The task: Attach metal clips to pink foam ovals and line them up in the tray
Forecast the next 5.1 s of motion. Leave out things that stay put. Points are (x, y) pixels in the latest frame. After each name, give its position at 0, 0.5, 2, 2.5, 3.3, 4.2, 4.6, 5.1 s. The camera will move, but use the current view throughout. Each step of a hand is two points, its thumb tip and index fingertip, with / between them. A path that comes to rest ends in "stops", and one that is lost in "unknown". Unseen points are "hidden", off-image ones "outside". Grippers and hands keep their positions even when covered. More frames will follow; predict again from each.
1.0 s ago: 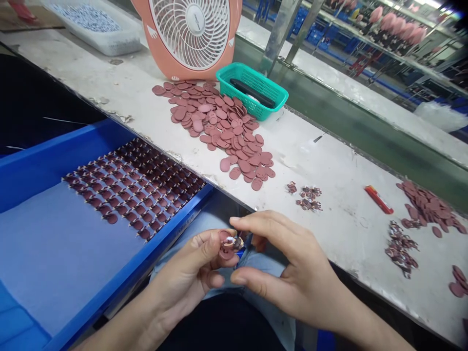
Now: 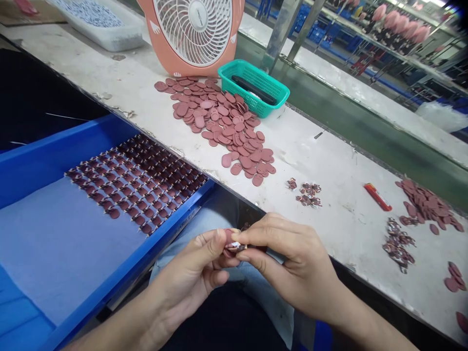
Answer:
pink foam oval: (229, 240) (234, 240) (228, 247) (211, 212) (116, 225) (120, 220) (122, 215) (122, 215)
metal clip: (235, 247) (241, 247) (234, 245) (194, 223) (100, 227) hidden hidden hidden
pink foam oval: hidden hidden hidden hidden hidden hidden (223, 171) (235, 220)
clear glue bottle: (301, 148) (301, 148) (301, 148) (301, 148) (301, 148) (301, 148) (315, 141) (270, 212)
left hand: (231, 232)/(233, 235) (236, 229)/(242, 236) (223, 227)/(239, 244) (205, 228)/(194, 228) (109, 224)/(105, 225) (128, 188)/(125, 177) (222, 187)/(228, 172) (237, 222)/(238, 209)
right hand: (240, 253)/(230, 242) (247, 252)/(236, 242) (238, 252)/(227, 241) (208, 230)/(196, 218) (216, 236)/(209, 233) (318, 156)/(352, 140) (298, 144)/(299, 143) (238, 222)/(244, 212)

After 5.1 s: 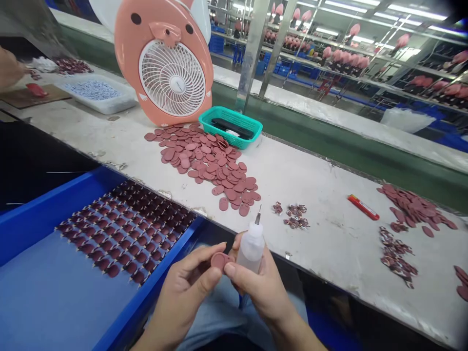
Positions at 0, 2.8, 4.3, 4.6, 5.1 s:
pink foam oval: (221, 262) (211, 289) hidden (210, 278) (212, 290)
metal clip: (277, 208) (277, 208) (277, 204) (266, 224) (230, 276)
clear glue bottle: (250, 251) hidden (293, 172) stops
left hand: (222, 265)/(224, 250) (213, 294)/(218, 270) unknown

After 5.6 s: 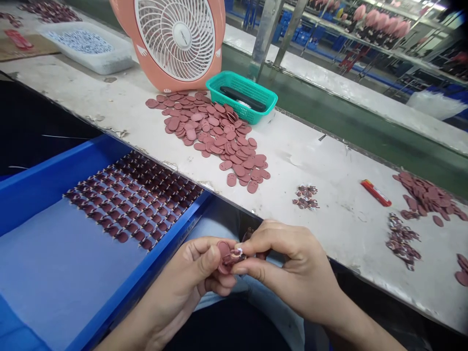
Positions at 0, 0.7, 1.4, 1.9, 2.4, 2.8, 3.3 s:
pink foam oval: (224, 257) (224, 263) (225, 264) (189, 249) (190, 247) (197, 262) (214, 283)
metal clip: (238, 253) (229, 275) (226, 266) (225, 264) (223, 261) (234, 255) (236, 277)
left hand: (225, 243)/(234, 255) (228, 260)/(234, 258) (224, 249)/(229, 272) (188, 245)/(195, 239) (189, 245)/(196, 239) (197, 257)/(207, 249) (211, 275)/(227, 276)
right hand: (232, 266)/(236, 259) (235, 282)/(234, 281) (237, 263)/(229, 260) (215, 257)/(217, 257) (227, 255)/(230, 259) (226, 255)/(229, 256) (232, 292)/(230, 279)

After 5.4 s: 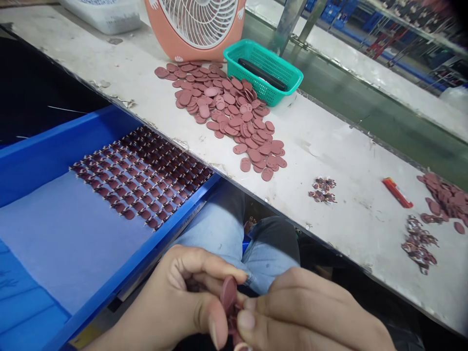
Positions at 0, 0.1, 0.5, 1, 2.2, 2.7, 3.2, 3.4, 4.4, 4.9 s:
pink foam oval: (229, 294) (229, 283) (233, 255) (236, 259) (229, 270) (231, 248) (223, 248) (216, 246) (170, 200) (117, 223)
metal clip: hidden (240, 324) (239, 262) (244, 257) (240, 303) (238, 241) (230, 244) (224, 243) (175, 214) (111, 228)
left hand: (241, 322)/(240, 279) (234, 300)/(242, 269) (238, 248)/(239, 261) (233, 242)/(241, 262) (225, 275)/(238, 253) (226, 234)/(231, 245) (224, 237)/(227, 241) (218, 235)/(225, 238) (189, 213)/(189, 216) (121, 224)/(121, 226)

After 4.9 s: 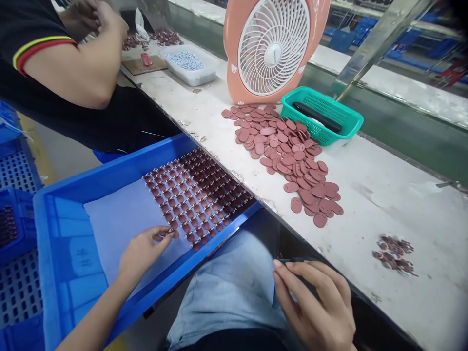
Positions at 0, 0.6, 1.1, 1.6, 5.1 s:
clear glue bottle: (412, 192) (412, 192) (412, 192) (401, 188) outside
pink foam oval: hidden hidden hidden (299, 205) (320, 300)
left hand: (172, 233)/(170, 233) (176, 235)/(173, 231) (176, 229)/(170, 229) (300, 233)/(314, 212) (335, 311)/(310, 273)
right hand: (283, 269)/(276, 269) (297, 269)/(293, 267) (353, 263)/(360, 253) (386, 182)/(386, 180) outside

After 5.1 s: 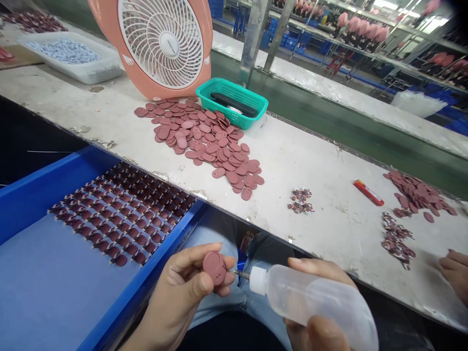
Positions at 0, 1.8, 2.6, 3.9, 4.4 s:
clear glue bottle: (314, 302) (284, 153) stops
pink foam oval: (214, 267) (223, 254) (230, 284) (227, 281) hidden
metal clip: (295, 207) (298, 205) (244, 274) (236, 300) hidden
left hand: (217, 270)/(215, 247) (230, 253)/(225, 235) (235, 276)/(243, 271) (228, 286)/(234, 270) unknown
right hand: (310, 318)/(295, 264) (301, 209)/(295, 207) (246, 291)/(241, 278) (242, 311)/(227, 308) unknown

